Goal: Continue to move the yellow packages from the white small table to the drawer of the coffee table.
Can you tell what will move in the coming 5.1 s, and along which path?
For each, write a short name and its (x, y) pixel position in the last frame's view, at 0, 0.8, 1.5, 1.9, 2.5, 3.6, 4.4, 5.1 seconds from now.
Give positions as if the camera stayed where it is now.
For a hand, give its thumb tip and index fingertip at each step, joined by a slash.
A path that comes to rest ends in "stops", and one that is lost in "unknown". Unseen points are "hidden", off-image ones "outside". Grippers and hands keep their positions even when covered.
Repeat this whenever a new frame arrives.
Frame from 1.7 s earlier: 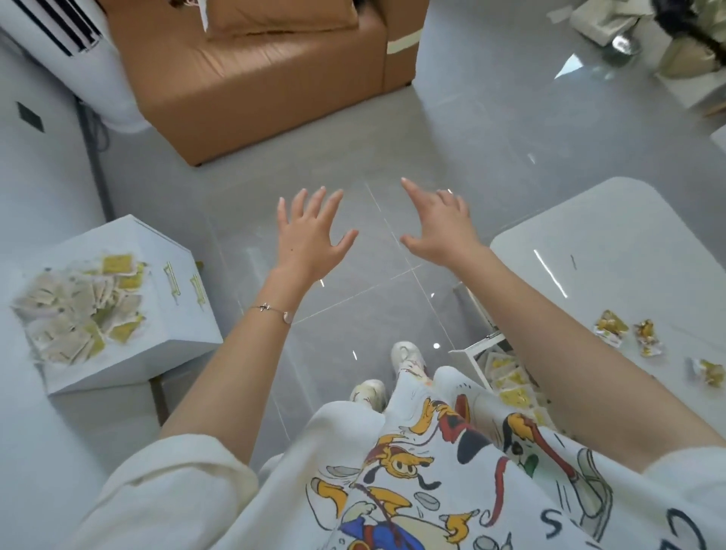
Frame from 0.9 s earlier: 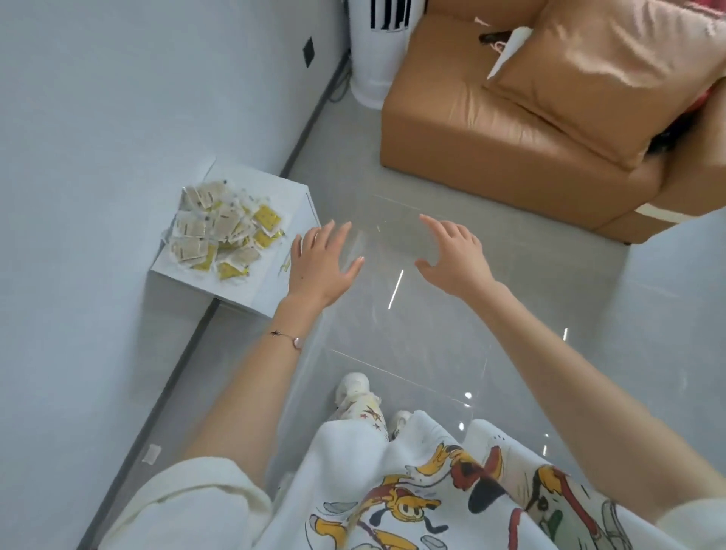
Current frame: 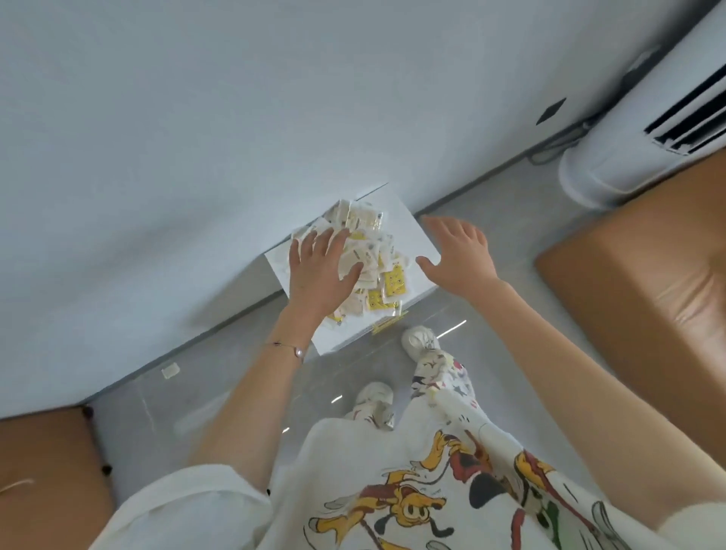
bunch of packets, printed white back on top: (361, 256) (361, 256) (356, 264) (360, 266) (361, 269) (351, 271) outside outside
bunch of packets, yellow front on top: (392, 281) (392, 281) (394, 279) (392, 279) (391, 245) (400, 241) (204, 436) outside
left hand: (357, 262)/(342, 229) (348, 278)/(329, 272) (358, 269)/(336, 270) (364, 274)/(343, 275) (361, 272)/(343, 269) (353, 277)/(334, 279) outside outside
right hand: (420, 254)/(426, 214) (384, 257)/(393, 242) (385, 262)/(404, 252) (382, 284)/(399, 265) (380, 255)/(393, 252) (409, 249)/(409, 240) (225, 424)/(208, 407) outside

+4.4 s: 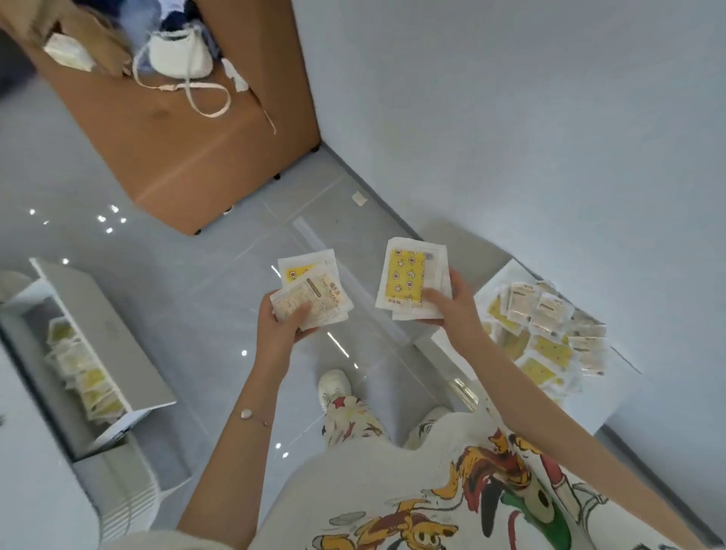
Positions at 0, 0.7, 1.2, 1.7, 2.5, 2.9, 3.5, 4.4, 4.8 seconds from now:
bunch of packets, printed white back on top: (311, 293) (95, 311) (12, 323) outside (39, 371) (91, 381) (2, 378) hidden hidden
bunch of packets, yellow front on top: (411, 278) (166, 236) (71, 211) outside (2, 294) (55, 319) outside hidden hidden
left hand: (310, 303)/(295, 293) (93, 324)/(74, 325) (13, 331)/outside outside (43, 376)/(42, 385) (94, 386)/(92, 397) (14, 385)/outside outside (77, 520)/outside
right hand: (422, 292)/(428, 272) (182, 243)/(183, 222) (84, 211)/(81, 198) outside (10, 284)/(1, 284) (57, 313)/(52, 313) outside outside outside

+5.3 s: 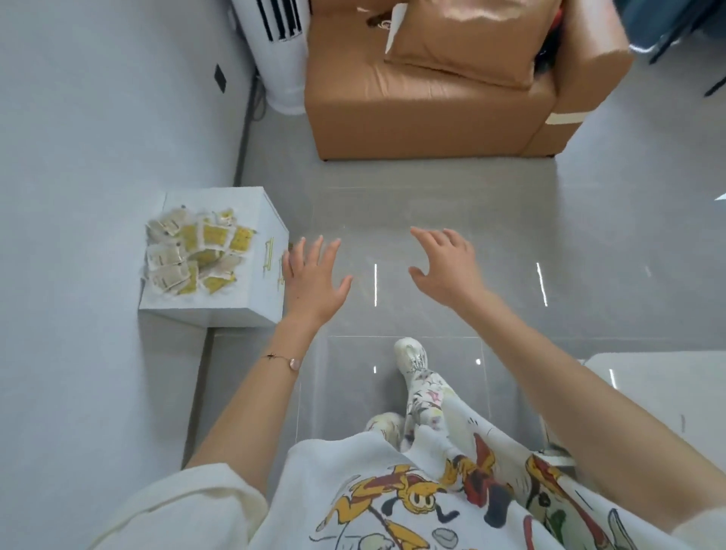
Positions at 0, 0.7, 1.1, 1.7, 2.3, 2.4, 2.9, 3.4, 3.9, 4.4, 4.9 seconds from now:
bunch of packets, printed white back on top: (165, 256) (165, 256) (165, 256) (165, 256) (165, 256) (165, 259) (162, 263) (164, 265) (171, 266) (161, 254) (139, 254)
bunch of packets, yellow front on top: (214, 236) (214, 236) (214, 236) (214, 236) (202, 238) (204, 234) (200, 221) (208, 222) (197, 205) (181, 205) (159, 220)
left hand: (347, 273)/(334, 238) (246, 244)/(217, 232) (184, 238)/(160, 238) (183, 257)/(168, 267) (172, 257)/(152, 285) (172, 261)/(155, 285) (168, 267)/(162, 278) (171, 271)/(161, 278) (178, 271)/(171, 280) (169, 257)/(167, 269) (148, 259)/(138, 276)
right hand: (414, 265)/(416, 227) (305, 195)/(289, 178) (232, 172)/(212, 159) (196, 216)/(191, 200) (202, 229)/(195, 214) (202, 225)/(195, 213) (195, 207)/(196, 205) (203, 215)/(203, 208) (194, 200)/(196, 193) (177, 195)/(174, 192) (148, 204)/(139, 200)

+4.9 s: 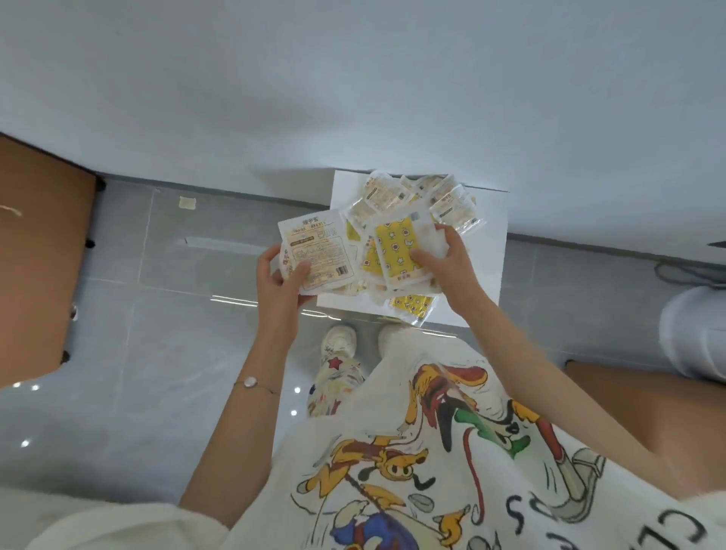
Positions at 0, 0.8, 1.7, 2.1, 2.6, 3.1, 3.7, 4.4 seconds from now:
bunch of packets, printed white back on top: (318, 252) (1, 484) outside outside outside outside outside outside
bunch of packets, yellow front on top: (400, 247) (84, 388) outside outside outside outside outside outside
left hand: (310, 264)/(287, 249) outside outside outside outside outside outside outside
right hand: (410, 250)/(426, 230) (78, 394)/(80, 356) outside outside outside outside outside outside

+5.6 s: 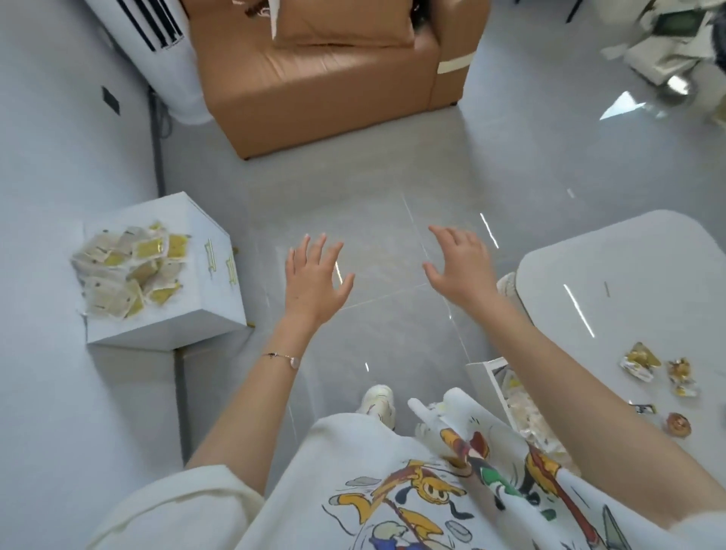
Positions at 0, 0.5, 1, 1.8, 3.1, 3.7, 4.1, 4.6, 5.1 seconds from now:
bunch of packets, printed white back on top: (108, 295) (108, 295) (108, 295) (108, 295) (106, 302) (111, 292) (105, 284) (91, 266) (121, 292)
bunch of packets, printed white back on top: (102, 249) (102, 249) (102, 249) (102, 249) (104, 243) (110, 241) (98, 231) (82, 219) (86, 256)
left hand: (350, 273)/(337, 245) (262, 228)/(243, 208) (193, 187)/(168, 180) (82, 220)/(75, 235) (120, 297)/(113, 320) (122, 294)/(117, 305) (107, 293)/(97, 300) (93, 277)/(85, 288) (129, 303)/(125, 317)
right hand: (426, 264)/(434, 229) (319, 200)/(312, 168) (227, 152)/(206, 131) (103, 173)/(80, 168) (120, 240)/(94, 231) (123, 236)/(118, 226) (97, 226)/(92, 222) (78, 210)/(69, 208) (70, 248)/(52, 253)

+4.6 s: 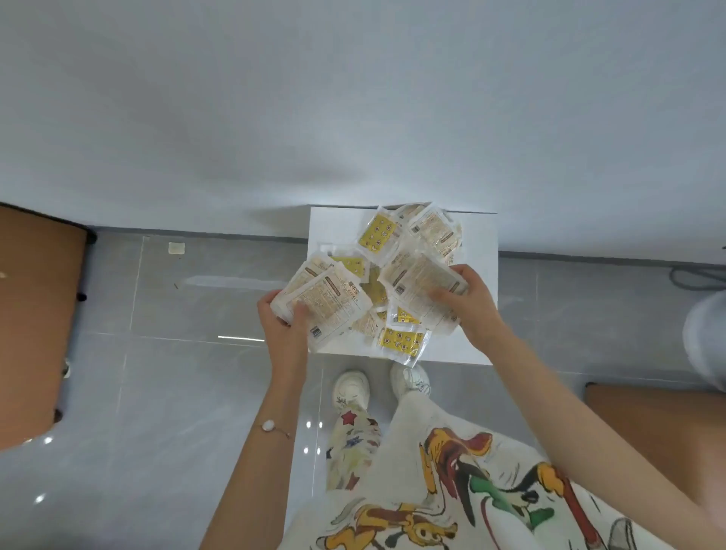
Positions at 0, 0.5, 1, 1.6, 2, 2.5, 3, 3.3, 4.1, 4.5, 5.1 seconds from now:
bunch of packets, printed white back on top: (323, 301) (173, 416) outside outside outside outside outside outside outside outside outside
bunch of packets, printed white back on top: (423, 284) (270, 358) (8, 488) outside outside outside outside outside outside outside outside
left hand: (300, 304)/(284, 294) (146, 430)/(120, 425) outside outside outside outside outside outside outside outside outside
right hand: (429, 293)/(439, 279) (272, 356)/(281, 319) (18, 479)/(11, 447) outside outside outside outside outside outside outside outside

